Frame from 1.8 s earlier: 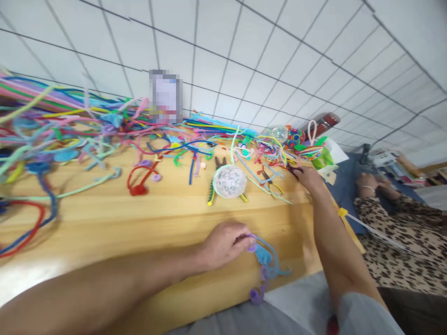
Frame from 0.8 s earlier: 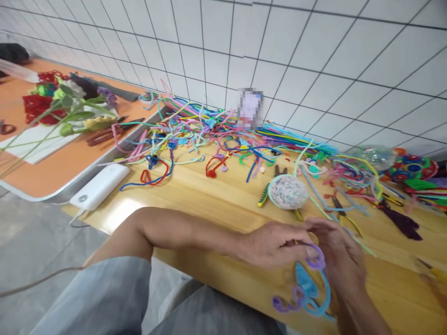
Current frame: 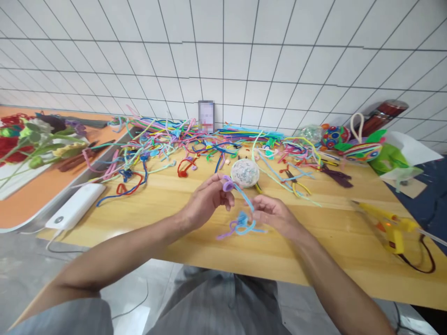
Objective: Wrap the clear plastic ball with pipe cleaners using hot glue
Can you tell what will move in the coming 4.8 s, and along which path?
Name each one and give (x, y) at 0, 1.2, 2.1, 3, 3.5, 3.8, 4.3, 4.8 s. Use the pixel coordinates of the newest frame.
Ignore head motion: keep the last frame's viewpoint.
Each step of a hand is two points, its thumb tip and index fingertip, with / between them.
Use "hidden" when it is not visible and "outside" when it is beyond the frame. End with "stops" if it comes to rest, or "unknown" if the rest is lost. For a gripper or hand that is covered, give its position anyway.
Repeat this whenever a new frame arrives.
blue and purple pipe cleaner bunch: (241, 214) (155, 148) stops
left hand: (231, 181)/(227, 186) (230, 177)/(229, 161) (243, 182)/(241, 161) (244, 190)/(240, 163) (244, 187)/(241, 162) (243, 187)/(241, 164) (243, 190)/(241, 163) (242, 195)/(240, 162)
right hand: (250, 213)/(244, 206) (269, 179)/(269, 180) (252, 183)/(262, 170) (254, 188)/(261, 173) (257, 188)/(254, 181) (258, 190)/(257, 175) (253, 191)/(258, 173) (257, 189)/(262, 170)

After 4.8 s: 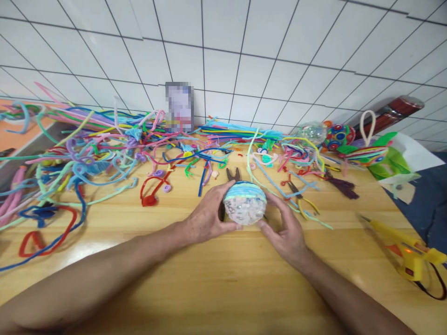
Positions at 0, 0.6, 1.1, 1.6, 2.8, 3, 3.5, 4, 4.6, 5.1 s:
yellow hot glue gun: (404, 248) (404, 248) (404, 248) hidden (301, 209) (303, 212) (303, 215) (301, 214) stops
left hand: (240, 229)/(235, 182) (240, 221)/(236, 181) (239, 221)/(235, 183) (240, 225)/(238, 187) (247, 235)/(239, 187) (247, 234)/(240, 188) (246, 232)/(242, 188) stops

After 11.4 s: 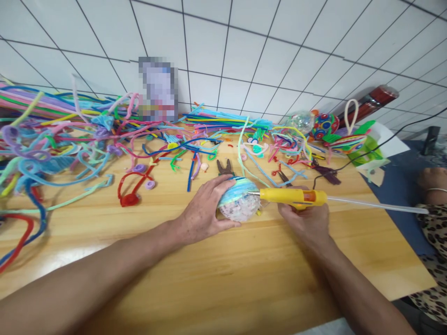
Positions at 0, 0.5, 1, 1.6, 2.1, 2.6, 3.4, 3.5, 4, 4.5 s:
yellow hot glue gun: (295, 196) (293, 197) (293, 197) (294, 198) (297, 197) (296, 195) (286, 190) (284, 190) (281, 192) (281, 193)
right hand: (278, 202)/(282, 195) (277, 203)/(278, 196) (277, 202)/(278, 194) (276, 203)/(279, 195) (276, 202)/(279, 194) (278, 200)/(282, 194) (270, 201)/(283, 209) (269, 201)/(281, 209) (269, 202)/(280, 217) (272, 204)/(274, 216)

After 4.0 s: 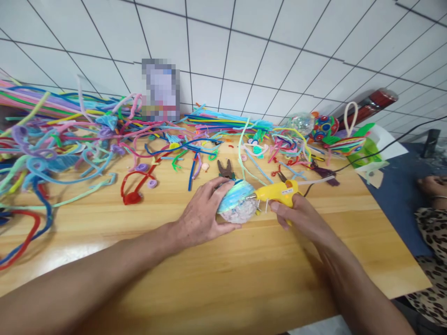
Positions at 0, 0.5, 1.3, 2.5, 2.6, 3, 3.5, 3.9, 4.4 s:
right hand: (267, 203)/(279, 217) (270, 204)/(273, 215) (270, 204)/(277, 219) (274, 208)/(293, 228) (274, 208)/(295, 229) (273, 209)/(290, 228) (274, 209)/(297, 230) stops

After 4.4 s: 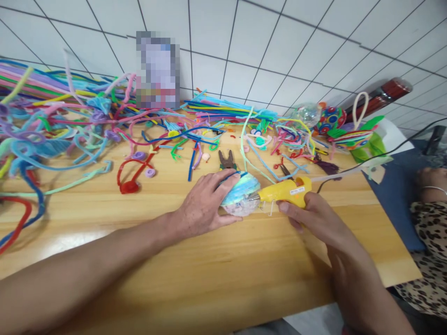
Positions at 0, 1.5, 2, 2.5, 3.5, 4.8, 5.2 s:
right hand: (275, 202)/(297, 224) (277, 197)/(294, 216) (277, 196)/(292, 214) (280, 194)/(293, 207) (276, 196)/(288, 210) (274, 199)/(298, 222) (274, 200)/(297, 224)

